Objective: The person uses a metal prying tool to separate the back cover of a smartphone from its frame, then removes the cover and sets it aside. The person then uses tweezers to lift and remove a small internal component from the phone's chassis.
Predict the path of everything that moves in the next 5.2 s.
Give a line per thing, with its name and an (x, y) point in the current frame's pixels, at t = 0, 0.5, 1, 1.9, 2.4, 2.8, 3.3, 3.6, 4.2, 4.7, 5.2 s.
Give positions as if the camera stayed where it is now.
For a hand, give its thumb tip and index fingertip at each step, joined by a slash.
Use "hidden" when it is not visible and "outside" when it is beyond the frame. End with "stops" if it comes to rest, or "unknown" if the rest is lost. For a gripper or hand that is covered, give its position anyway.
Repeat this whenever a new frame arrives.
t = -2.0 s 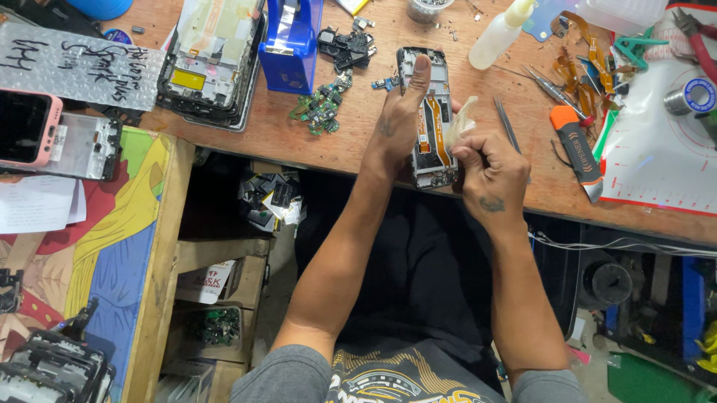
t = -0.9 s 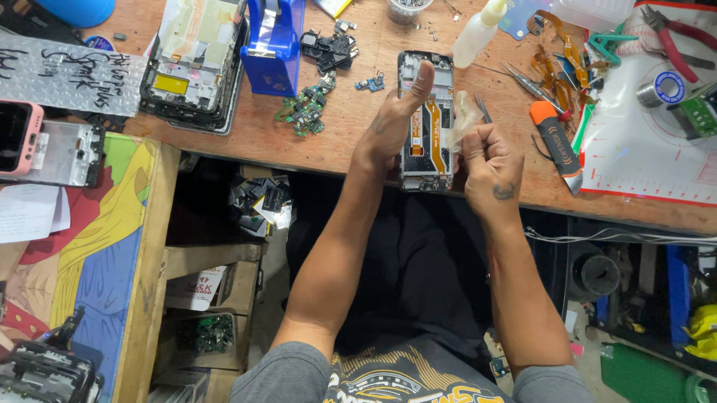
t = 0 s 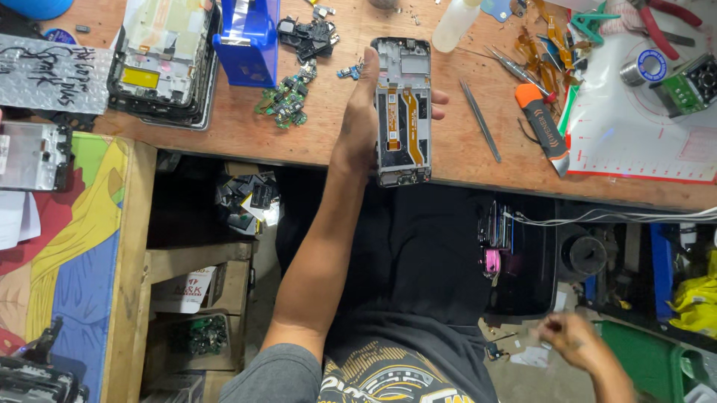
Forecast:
orange flex ribbon cable: (412, 127) (409, 117) (407, 116) (406, 113) (406, 113) (406, 113) (406, 114) (406, 113) (409, 114) (410, 114) (416, 101)
left hand: (365, 58)/(428, 79) (353, 55)/(414, 59) (382, 47)/(407, 72) (394, 104)/(376, 51) (396, 152)/(393, 146) (397, 152)/(393, 147) (397, 151)/(394, 146) (397, 153)/(395, 145) (401, 154)/(396, 149) stops
right hand: (534, 330)/(538, 332) (503, 314)/(496, 311) (448, 168)/(457, 161) (427, 153)/(424, 141) (422, 158)/(417, 143) (423, 159)/(412, 143) (421, 152)/(422, 138) (419, 148)/(420, 140) (423, 134)/(430, 132) (424, 118)/(431, 119) (438, 75)/(443, 81)

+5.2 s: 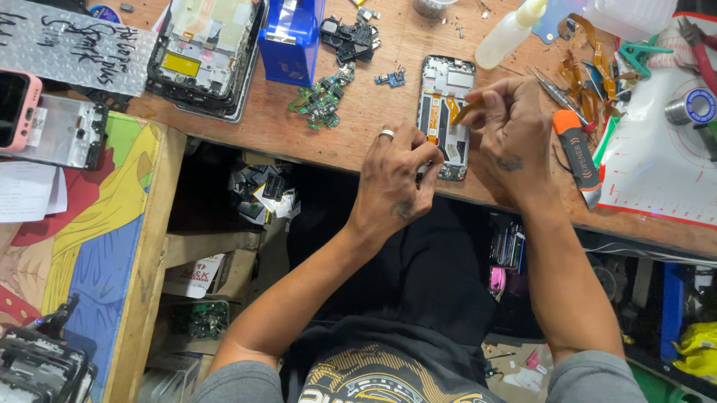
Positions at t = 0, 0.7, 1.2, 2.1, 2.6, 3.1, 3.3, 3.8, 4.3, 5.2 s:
orange flex ribbon cable: (459, 112) (582, 36) hidden hidden hidden hidden hidden hidden hidden hidden
left hand: (437, 167)/(435, 163) (436, 165)/(435, 162) (437, 163)/(434, 157) (419, 178)/(427, 149) (421, 179)/(426, 155) (423, 178)/(423, 158) (424, 178)/(423, 158) (434, 174)/(431, 164) (435, 171)/(432, 165) (435, 167)/(433, 163)
right hand: (488, 90)/(491, 96) (608, 52)/(606, 65) (651, 95)/(657, 98) (456, 177)/(467, 153) (440, 177)/(449, 151) (438, 177)/(441, 162) (439, 179)/(444, 167) (443, 177)/(455, 170) (448, 179)/(459, 156) (448, 175)/(447, 159)

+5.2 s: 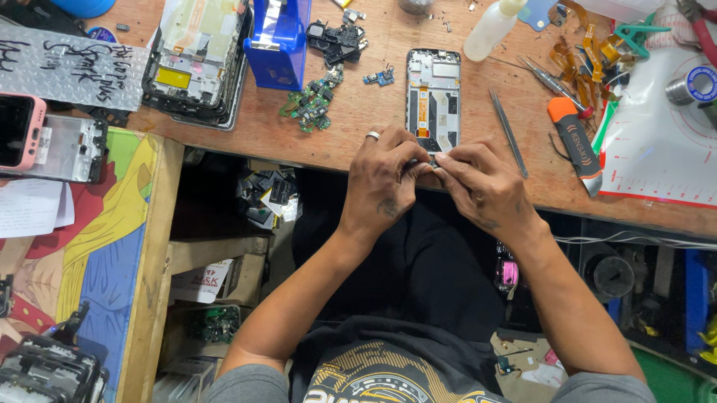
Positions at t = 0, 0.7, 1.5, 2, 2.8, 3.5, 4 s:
right hand: (441, 172)/(438, 156) (455, 179)/(478, 136) (440, 173)/(447, 151) (438, 171)/(444, 153) (437, 172)/(444, 151) (440, 168)/(445, 151) (497, 92)/(514, 71)

